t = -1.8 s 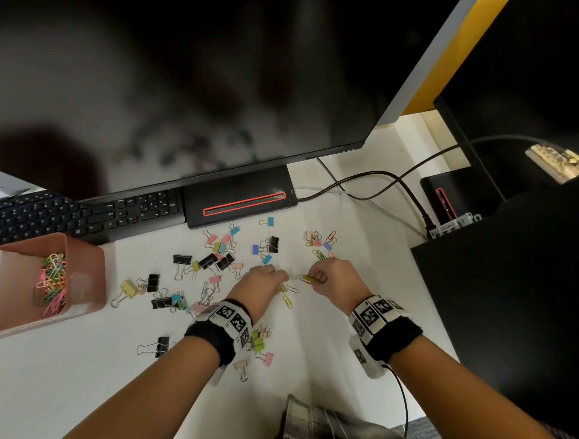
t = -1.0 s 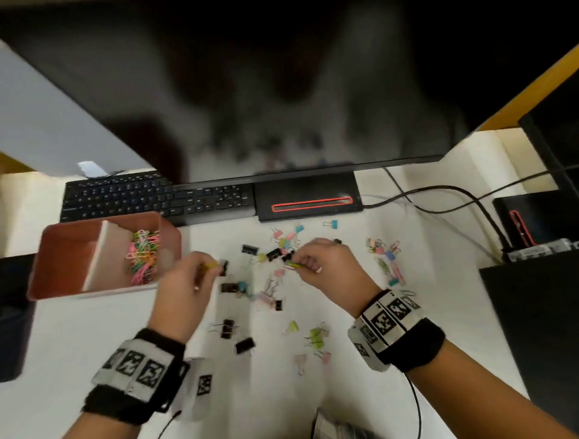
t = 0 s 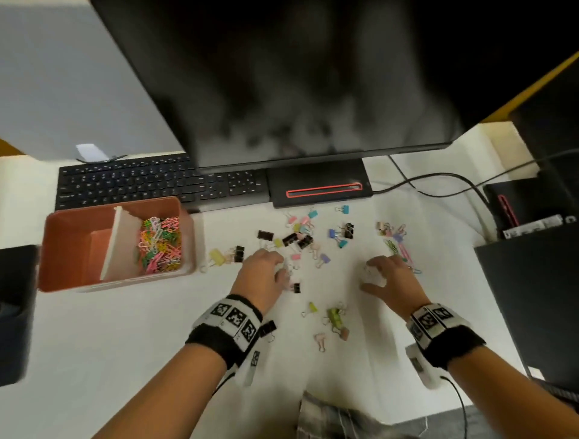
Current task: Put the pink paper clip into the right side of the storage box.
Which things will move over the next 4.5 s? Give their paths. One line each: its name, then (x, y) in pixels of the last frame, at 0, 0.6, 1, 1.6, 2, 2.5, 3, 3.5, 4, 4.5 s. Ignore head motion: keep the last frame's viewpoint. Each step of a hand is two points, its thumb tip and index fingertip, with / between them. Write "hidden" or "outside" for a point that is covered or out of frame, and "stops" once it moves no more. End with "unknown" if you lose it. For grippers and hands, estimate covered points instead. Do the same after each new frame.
black binder clip: (289, 239) (289, 239) (289, 239) (289, 239) (289, 239) (290, 241) (328, 269) stops
left hand: (284, 268)/(284, 263) (286, 281)/(286, 266) (318, 294)/(322, 283) (282, 285)/(277, 278) (269, 307)/(277, 293) (271, 257)/(272, 252) (278, 245)/(276, 242) (275, 253)/(282, 258) (282, 254)/(284, 254) (252, 238)/(254, 238)
right hand: (361, 289)/(368, 268) (364, 274)/(361, 276) (356, 279)/(356, 276) (356, 279)/(356, 275) (357, 278)/(355, 281) (310, 239)/(285, 233) (396, 243)/(393, 239) (391, 255)/(390, 254) (379, 262)/(373, 257) (374, 245)/(371, 242)

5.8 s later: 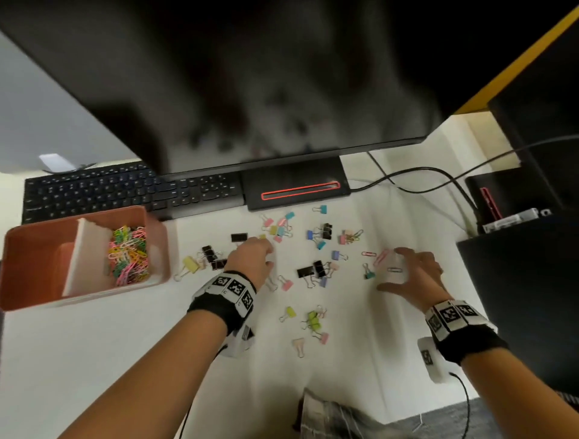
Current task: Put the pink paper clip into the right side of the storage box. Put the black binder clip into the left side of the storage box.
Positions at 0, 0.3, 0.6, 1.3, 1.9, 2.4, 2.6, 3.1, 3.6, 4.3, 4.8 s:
green and yellow paper clips: (356, 235) (356, 235) (356, 235) (356, 235) (356, 235) (351, 239) (356, 247) (362, 255) (361, 254) (350, 270) hidden
pink paper clip: (381, 258) (364, 256) (355, 255) (358, 255) hidden hidden hidden hidden hidden hidden hidden
black binder clip: (305, 272) (305, 272) (305, 272) (305, 272) (305, 272) (305, 272) (305, 272) (305, 272) (305, 272) (305, 272) (292, 254)
left hand: (268, 258)/(270, 249) (259, 249)/(262, 246) (261, 256)/(263, 256) (320, 274)/(320, 276) (350, 255)/(355, 245) (334, 252)/(335, 251) (329, 256)/(330, 256) (323, 252)/(325, 254) (315, 255)/(310, 249) (290, 239)/(292, 233) (183, 293)/(184, 292)
right hand: (379, 289)/(396, 252) (367, 276)/(368, 258) (366, 273)/(361, 257) (370, 260)/(371, 261) (362, 266)/(363, 259) (352, 240)/(356, 240) (358, 248)/(360, 246) (363, 260)/(364, 259) (362, 259)/(365, 258) (352, 271)/(356, 271) (292, 312)/(294, 309)

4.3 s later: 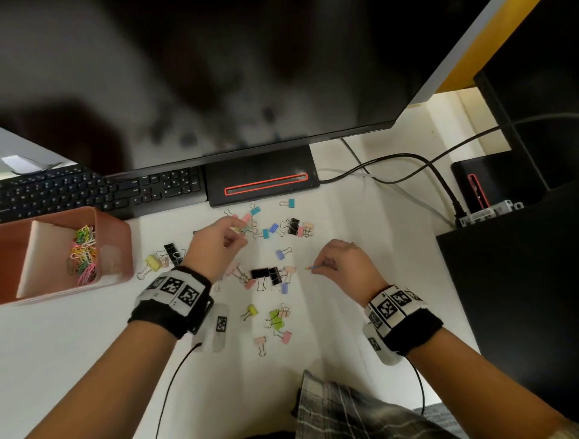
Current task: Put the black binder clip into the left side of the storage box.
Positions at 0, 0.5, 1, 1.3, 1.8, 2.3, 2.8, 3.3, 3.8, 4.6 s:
black binder clip: (171, 251) (171, 251) (171, 251) (171, 251) (171, 251) (169, 250) (175, 265) (169, 272) (173, 275) (180, 272)
large yellow binder clip: (153, 262) (153, 262) (153, 262) (153, 262) (153, 262) (154, 270) (154, 277) (155, 285) hidden hidden
black binder clip: (202, 234) (202, 234) (202, 234) (202, 234) (202, 241) (203, 248) (204, 274) (211, 276) (228, 253) (236, 235)
black binder clip: (260, 273) (250, 252) (249, 238) (249, 238) (249, 238) (249, 238) (249, 238) (249, 238) hidden hidden
left hand: (244, 237)/(246, 231) (129, 295)/(131, 294) (63, 291)/(60, 293) (37, 276)/(35, 278) (0, 265)/(11, 249) (167, 283)/(170, 244) (166, 277)/(172, 261) (160, 289)/(161, 284) (165, 292)/(163, 288) (171, 286)/(172, 282)
right hand: (312, 269)/(318, 269) (248, 312)/(251, 309) (174, 323)/(180, 323) (147, 304)/(157, 303) (122, 240)/(130, 223) (177, 280)/(178, 254) (192, 277)/(189, 275) (200, 283)/(195, 275) (218, 261)/(215, 253) (221, 236)/(216, 225)

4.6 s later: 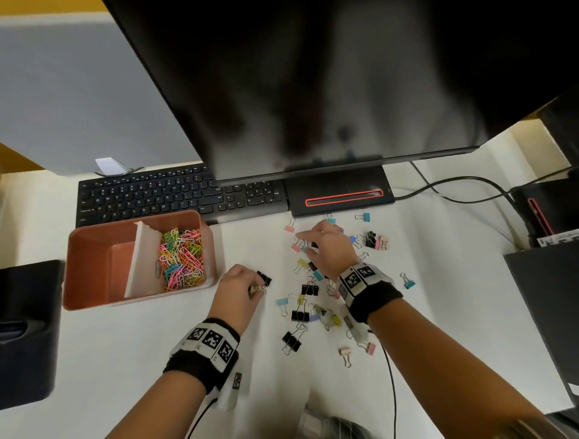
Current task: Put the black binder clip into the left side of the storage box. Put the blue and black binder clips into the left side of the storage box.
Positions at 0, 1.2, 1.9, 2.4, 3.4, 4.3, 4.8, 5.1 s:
black binder clip: (263, 279) hidden (241, 302) (240, 304) (233, 304) (111, 256) (114, 260) (114, 260)
left hand: (259, 292)/(262, 288) (266, 293)/(273, 273) (231, 320)/(239, 308) (235, 317)/(239, 293) (238, 314)/(230, 307) (67, 282)/(70, 254) (270, 295)/(288, 267) (283, 287)/(296, 279)
right hand: (307, 245)/(299, 235) (301, 299)/(301, 303) (193, 236)/(190, 236) (277, 309)/(264, 269) (277, 302)/(276, 304) (107, 263)/(103, 244) (313, 262)/(312, 234) (308, 260)/(303, 251)

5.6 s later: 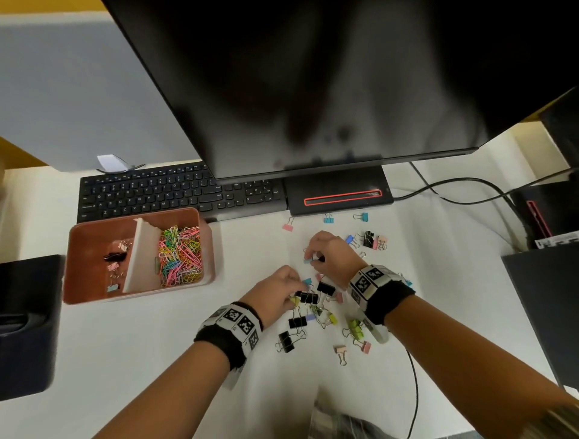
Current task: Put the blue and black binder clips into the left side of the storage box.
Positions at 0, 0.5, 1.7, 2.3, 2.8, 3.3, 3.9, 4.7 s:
blue and black binder clips: (316, 258) (319, 261) (114, 263) (114, 263) (114, 263) hidden hidden hidden
pair of black binder clips: (291, 332) (291, 332) (291, 332) (277, 319) (272, 315) (123, 292) (115, 286) (115, 286)
green and black binder clips: hidden (318, 296) (318, 296) (314, 301) (316, 297) (209, 272) (118, 268) (118, 268)
small yellow binder clip: (295, 300) (279, 298) (278, 295) (278, 295) (278, 295) (278, 295) (278, 295) (268, 301)
left hand: (293, 302)/(309, 287) (272, 302)/(273, 301) (264, 352)/(262, 301) (277, 333)/(284, 311) (275, 328)/(278, 317) (125, 310)/(120, 296) (163, 304)/(171, 283) (268, 305)/(274, 303)
right hand: (313, 259)/(306, 259) (314, 262)/(306, 261) (304, 339)/(298, 287) (309, 308)/(306, 307) (312, 306)/(307, 306) (179, 296)/(176, 291) (225, 262)/(223, 245) (322, 255)/(316, 253)

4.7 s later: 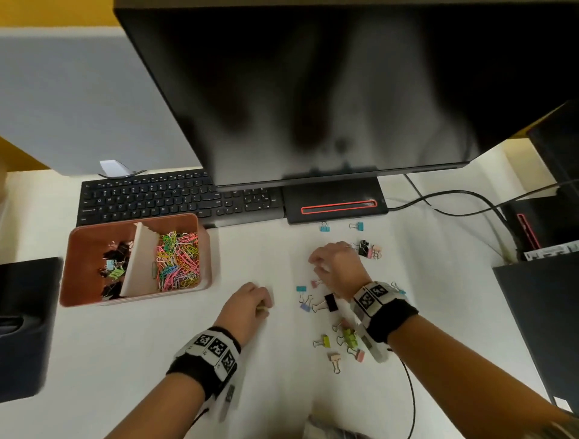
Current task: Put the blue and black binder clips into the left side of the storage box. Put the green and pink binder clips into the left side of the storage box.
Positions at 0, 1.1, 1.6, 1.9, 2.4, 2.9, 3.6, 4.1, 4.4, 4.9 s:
black and pink binder clips: (329, 301) (307, 295) (103, 263) (110, 260) (120, 256) stops
teal binder clip: (301, 289) (267, 306) hidden hidden hidden hidden hidden hidden hidden hidden
teal and black binder clips: (363, 248) (363, 248) (363, 248) (363, 248) (363, 248) (347, 258) (336, 278) (129, 256) (102, 253) (98, 271)
lavender binder clip: (350, 268) (350, 268) (350, 268) (350, 268) (307, 303) (299, 295) (284, 288) (101, 258) (103, 270) (106, 292)
left hand: (263, 311)/(270, 309) (278, 313)/(269, 308) (26, 241)/(77, 254) (59, 248)/(102, 248) (317, 305)/(325, 266) (309, 296)/(315, 283) (292, 293)/(299, 292) (101, 268)/(100, 263) (72, 264)/(84, 243) (319, 307)/(321, 267)
right hand: (318, 263)/(312, 260) (311, 303)/(303, 290) (98, 277)/(74, 256) (142, 279)/(132, 265) (351, 268)/(363, 229) (342, 261)/(337, 253) (325, 284)/(327, 283) (106, 276)/(108, 269) (96, 269)/(102, 254) (370, 302)/(391, 262)

